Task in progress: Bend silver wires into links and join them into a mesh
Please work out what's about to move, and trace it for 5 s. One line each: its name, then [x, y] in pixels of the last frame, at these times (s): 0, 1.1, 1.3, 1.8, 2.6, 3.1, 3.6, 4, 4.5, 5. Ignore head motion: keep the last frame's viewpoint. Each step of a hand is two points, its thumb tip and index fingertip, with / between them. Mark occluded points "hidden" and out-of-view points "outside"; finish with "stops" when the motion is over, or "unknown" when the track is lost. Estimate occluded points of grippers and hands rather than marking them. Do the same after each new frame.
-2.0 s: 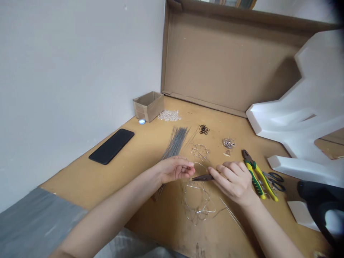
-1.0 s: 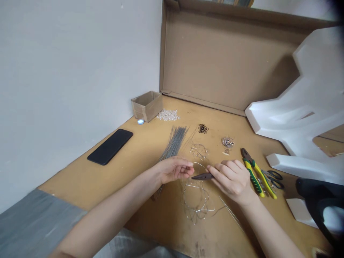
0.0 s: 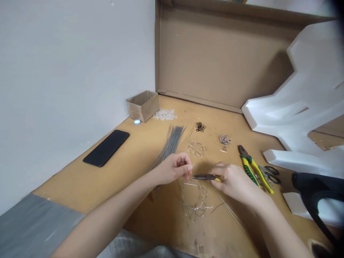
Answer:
yellow-handled needle-nose pliers: [210, 177] [210, 180] [211, 180] [211, 180] [212, 183] [214, 181] [218, 168] [214, 170] [211, 169] [207, 169]
curved silver wire link: [198, 169] [201, 171] [202, 171] [202, 171] [201, 175] [194, 161] [191, 157] [192, 159] [199, 172] [199, 174]
left hand: [195, 167]/[190, 170] [197, 173]/[191, 175] [198, 173]/[192, 176] [198, 174]/[192, 177] [199, 178]/[193, 181] [191, 162]/[187, 165] [185, 160]/[183, 161] [188, 161]/[185, 161] [198, 170]/[194, 172] [194, 187]/[194, 172]
right hand: [215, 179]/[213, 182] [214, 180]/[214, 182] [215, 180]/[217, 183] [215, 181]/[218, 185] [214, 183]/[217, 187] [218, 182]/[219, 184] [220, 168]/[225, 171] [217, 171]/[217, 171] [207, 168]/[202, 172] [204, 176]/[203, 179]

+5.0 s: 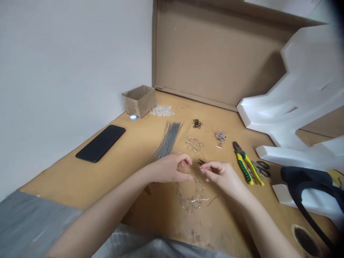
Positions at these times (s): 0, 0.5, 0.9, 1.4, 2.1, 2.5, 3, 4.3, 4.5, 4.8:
ring-shaped silver wire mesh: [191, 196] [191, 196] [192, 192] [192, 191] [188, 195] [183, 194] [180, 191] [186, 194] stops
curved silver wire link: [197, 168] [195, 171] [192, 171] [194, 170] [192, 174] hidden hidden hidden hidden hidden
left hand: [192, 180]/[192, 167] [185, 176]/[191, 175] [186, 173]/[186, 173] [185, 174]/[187, 171] [187, 173]/[188, 176] [187, 172]/[187, 176] [188, 172]/[187, 176] [182, 176]/[186, 176] stops
right hand: [201, 170]/[200, 173] [201, 172]/[198, 173] [198, 172]/[195, 174] [200, 171]/[198, 173] [195, 172]/[195, 178] [196, 171]/[195, 178] [194, 173]/[195, 181] [198, 183]/[195, 188] stops

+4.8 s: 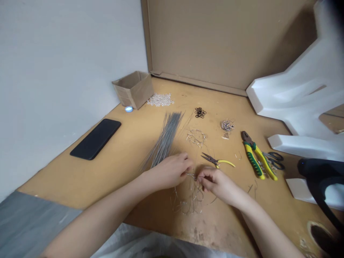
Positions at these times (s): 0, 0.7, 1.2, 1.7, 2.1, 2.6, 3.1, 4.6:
right hand: [202, 180]/[198, 185] [204, 171]/[202, 177] [201, 173]/[198, 178] [201, 177]/[199, 180] [199, 180]/[195, 180] [200, 181]/[196, 182] [200, 175]/[198, 176] [199, 175]/[200, 176]

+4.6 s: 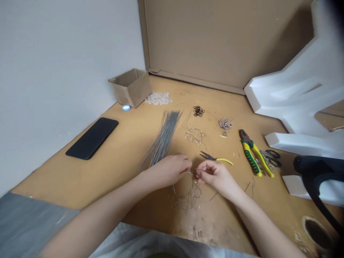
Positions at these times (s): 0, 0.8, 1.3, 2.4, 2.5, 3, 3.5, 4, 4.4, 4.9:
ring-shaped silver wire mesh: [186, 192] [187, 192] [191, 192] [196, 183] [196, 183] [198, 183] stops
left hand: [185, 170]/[184, 173] [186, 169]/[184, 174] [184, 173]/[185, 172] [191, 161]/[189, 168] [191, 161]/[190, 168] [192, 162]/[189, 168] [194, 169]/[192, 170] [190, 165]/[190, 170] [190, 165]/[189, 171] [193, 166]/[192, 171]
right hand: [197, 173]/[198, 174] [197, 171]/[199, 172] [198, 173]/[198, 168] [199, 171]/[196, 168] [200, 169]/[197, 167] [199, 167]/[196, 166] [200, 169]/[196, 170] [196, 170]/[192, 169] [197, 169]/[194, 169] [199, 170]/[196, 170]

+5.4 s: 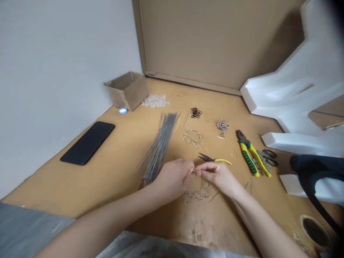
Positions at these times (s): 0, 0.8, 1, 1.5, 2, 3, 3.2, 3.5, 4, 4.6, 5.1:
yellow-handled needle-nose pliers: [213, 161] [213, 161] [213, 161] [213, 161] [214, 162] [220, 178] [219, 179] [219, 181] stops
ring-shaped silver wire mesh: [197, 187] [197, 187] [197, 186] [196, 187] [194, 193] [193, 196] stops
left hand: [190, 170]/[189, 176] [191, 171]/[190, 176] [191, 168]/[190, 172] [189, 165]/[190, 169] [193, 170]/[193, 175] [193, 174]/[188, 180] stops
right hand: [198, 172]/[195, 173] [197, 172]/[194, 172] [196, 174]/[193, 167] [198, 170]/[194, 164] [222, 173]/[213, 156] [228, 180]/[232, 180] [225, 181]/[229, 182] [227, 182]/[230, 183] stops

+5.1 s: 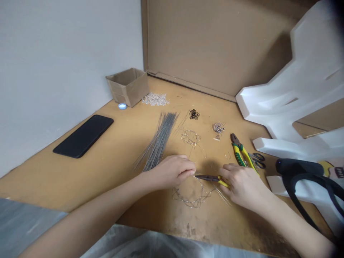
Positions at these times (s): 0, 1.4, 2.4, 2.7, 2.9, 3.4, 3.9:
yellow-handled needle-nose pliers: [216, 179] [201, 167] [203, 171] [219, 181] [214, 186] [209, 184] [212, 189]
left hand: [193, 171]/[187, 177] [180, 176]/[182, 175] [190, 179]/[190, 180] [190, 177]/[191, 179] [190, 177]/[191, 180] stops
right hand: [222, 180]/[225, 182] [199, 174]/[196, 172] [198, 176]/[196, 174] [218, 182]/[216, 179] [216, 186]/[223, 189] [209, 185]/[217, 187] [215, 190]/[221, 192]

